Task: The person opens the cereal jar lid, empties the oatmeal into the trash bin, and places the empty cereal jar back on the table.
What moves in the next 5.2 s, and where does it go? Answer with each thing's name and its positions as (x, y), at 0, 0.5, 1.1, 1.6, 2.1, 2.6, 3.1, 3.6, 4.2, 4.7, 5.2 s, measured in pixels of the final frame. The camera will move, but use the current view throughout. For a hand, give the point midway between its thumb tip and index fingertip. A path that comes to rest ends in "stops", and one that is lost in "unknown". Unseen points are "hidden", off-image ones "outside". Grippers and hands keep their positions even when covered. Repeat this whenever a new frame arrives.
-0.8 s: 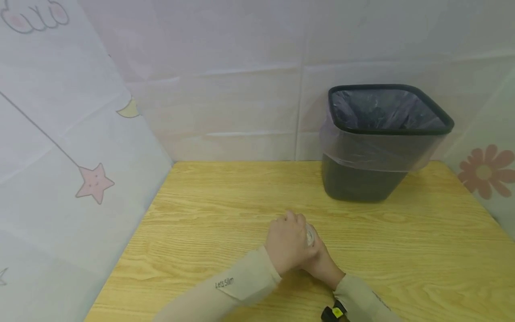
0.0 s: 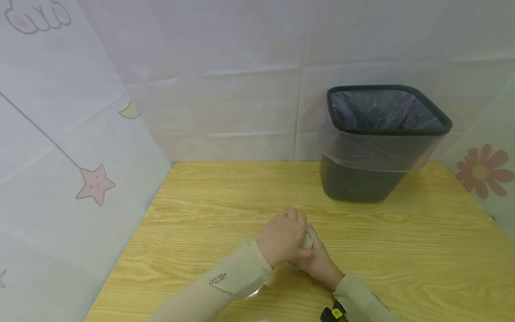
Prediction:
clear jar of oatmeal: (305, 244) (304, 244) (298, 246) (297, 245) (297, 245) (297, 245) (296, 245) (297, 245) (304, 245) (322, 236) (364, 225)
clear round jar lid: (302, 235) (301, 234) (288, 225) (267, 230) (256, 243) (254, 254) hidden hidden (251, 257) stops
left hand: (310, 239) (311, 237) (301, 222) (279, 226) (269, 240) (264, 253) (262, 263) (261, 264) (258, 258) (258, 253) (258, 244)
right hand: (297, 241) (297, 241) (295, 241) (295, 242) (295, 242) (295, 242) (295, 242) (295, 242) (304, 239) (325, 228) (370, 213)

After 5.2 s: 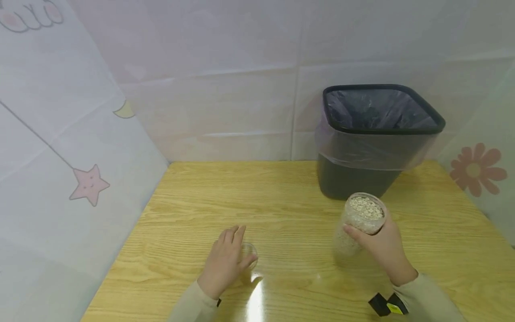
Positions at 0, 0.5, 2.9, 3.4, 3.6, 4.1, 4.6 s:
clear jar of oatmeal: (359, 224) (406, 210) (480, 108) (466, 104) (462, 103) (462, 100) hidden
left hand: (255, 243) (256, 247) (259, 251) (263, 240) (272, 223) (294, 172) unknown
right hand: (365, 211) (407, 194) (493, 84) (479, 87) (473, 87) (470, 84) unknown

